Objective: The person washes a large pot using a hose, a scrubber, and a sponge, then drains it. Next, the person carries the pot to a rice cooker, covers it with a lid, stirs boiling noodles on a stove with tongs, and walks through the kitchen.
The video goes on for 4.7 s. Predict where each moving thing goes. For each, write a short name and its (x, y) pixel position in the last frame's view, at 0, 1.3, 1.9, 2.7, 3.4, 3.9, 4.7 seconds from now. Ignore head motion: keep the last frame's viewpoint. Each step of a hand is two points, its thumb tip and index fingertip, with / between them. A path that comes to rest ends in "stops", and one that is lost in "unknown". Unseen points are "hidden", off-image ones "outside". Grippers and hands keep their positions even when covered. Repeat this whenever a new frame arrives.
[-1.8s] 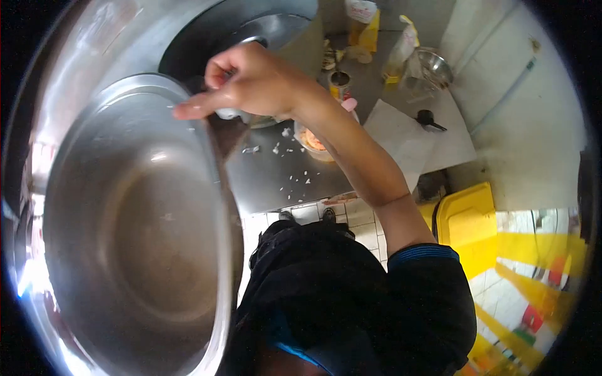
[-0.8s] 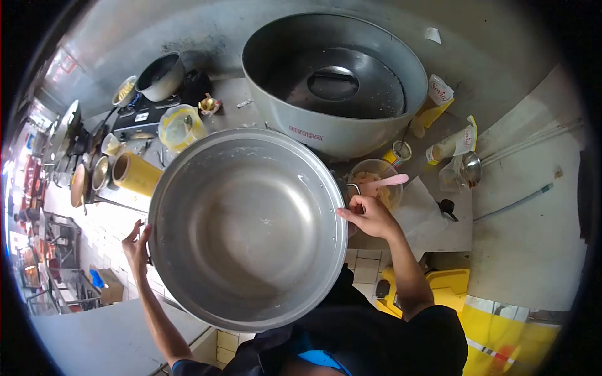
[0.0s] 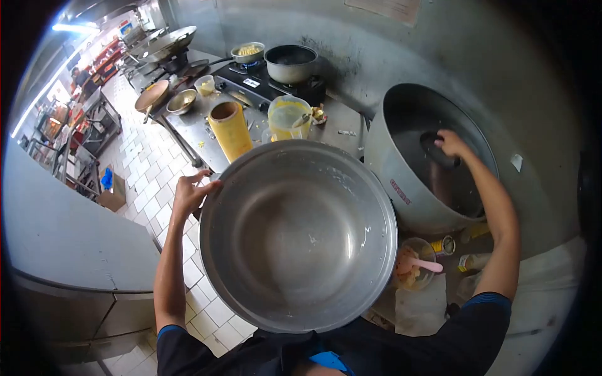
large metal inner pot: (298, 237) (264, 303) (263, 313) (280, 318) (225, 358) (421, 169) (422, 187)
steel lid with black handle: (440, 162) (307, 244) (300, 257) (292, 236) (289, 260) (467, 89) (458, 134)
left hand: (218, 182)/(207, 173) (180, 156)/(209, 171) (193, 156)/(211, 167) (199, 179)/(205, 176) (94, 90)/(118, 79) outside (403, 45)/(396, 54)
right hand: (434, 141)/(436, 133) (294, 228)/(292, 209) (297, 239)/(295, 218) (399, 235)/(388, 232) (483, 230)/(469, 239) (559, 145)/(549, 151) (527, 182)/(519, 197)

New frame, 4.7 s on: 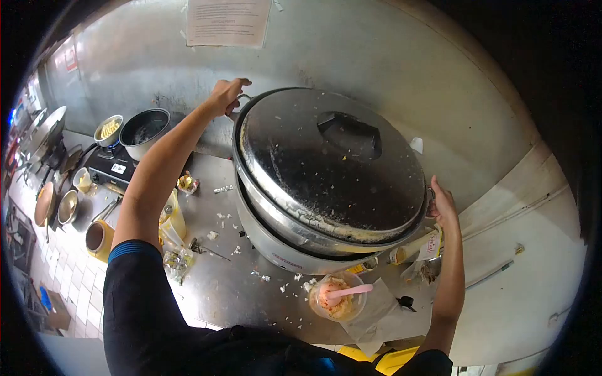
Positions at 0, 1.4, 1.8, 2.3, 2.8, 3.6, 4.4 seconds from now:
metal tongs: (106, 210) (106, 210) (106, 210) (108, 213) (90, 128) (96, 123) (111, 128)
right hand: (435, 173)/(430, 190) (128, 320)/(123, 308) (106, 300)/(105, 295) (112, 205)/(110, 203) (89, 134)/(96, 136) (100, 119)/(103, 118) (112, 129)/(117, 127)

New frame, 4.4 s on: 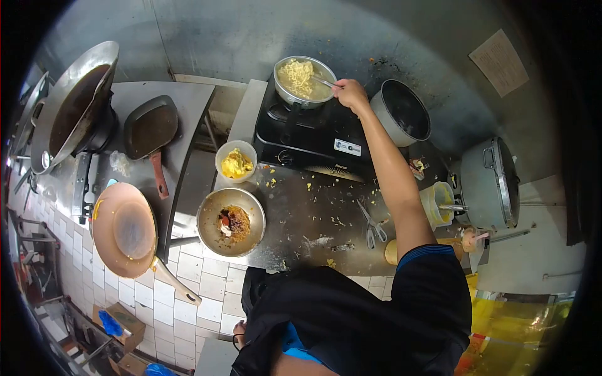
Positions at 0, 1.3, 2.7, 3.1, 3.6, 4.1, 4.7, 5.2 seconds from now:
metal tongs: (324, 83) (320, 84) (336, 77) (346, 126) (344, 134) (344, 134) hidden hidden
left hand: (239, 318)/(244, 319) (242, 320)/(246, 321) (240, 320)/(241, 320) (226, 313)/(228, 312) (228, 292)/(229, 290) (272, 292)/(275, 294) (359, 296)/(354, 296) (439, 315)/(436, 315)
right hand: (333, 87)/(335, 84) (339, 83)/(335, 76) (354, 89)/(361, 81) (347, 140)/(356, 136) (344, 274)/(354, 267) (346, 338)/(347, 340) (417, 328)/(414, 329) (404, 363)/(403, 361)

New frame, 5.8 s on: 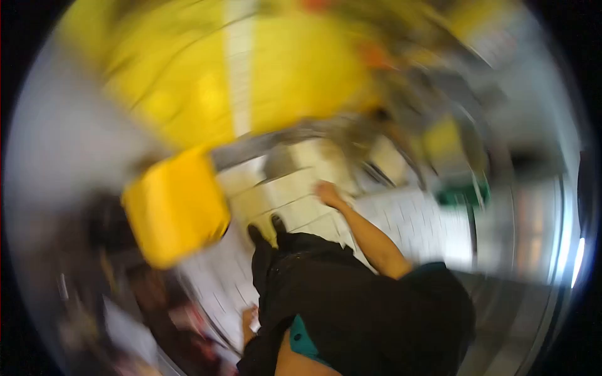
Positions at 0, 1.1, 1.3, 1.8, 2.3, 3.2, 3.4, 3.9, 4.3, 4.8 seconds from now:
yellow plastic strip curtain: (235, 75) (235, 75) (235, 75) (347, 28) (366, 13) (246, 75) stops
left hand: (241, 290)/(244, 291) (310, 112)/(307, 113) (315, 35)/(316, 30) (332, 71)/(331, 64) (297, 32)/(281, 26) (357, 259)/(352, 259) (443, 319)/(399, 327) outside outside outside
right hand: (310, 195)/(309, 192) (352, 132)/(350, 136) (327, 98)/(321, 96) (307, 13)/(300, 17) outside (277, 181)/(275, 181) (293, 161)/(291, 158) (246, 289)/(245, 285) outside outside

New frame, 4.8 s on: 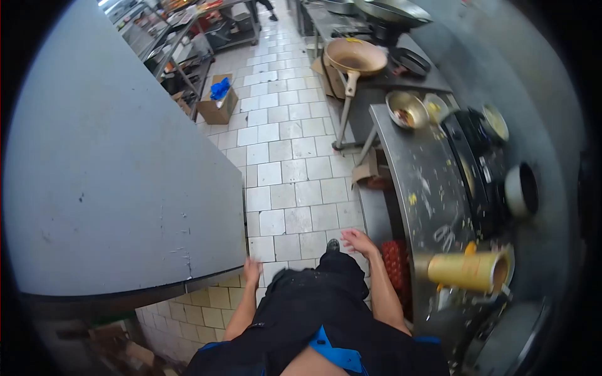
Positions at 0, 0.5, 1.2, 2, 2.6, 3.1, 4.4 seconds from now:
left hand: (254, 257)/(258, 256) (264, 249)/(267, 253) (243, 145)/(241, 150) (325, 221)/(323, 222) (350, 265)/(351, 262) outside unknown
right hand: (344, 232)/(342, 232) (252, 100)/(250, 105) (272, 104)/(273, 105) (241, 143)/(241, 138) outside (218, 313)/(216, 312) outside

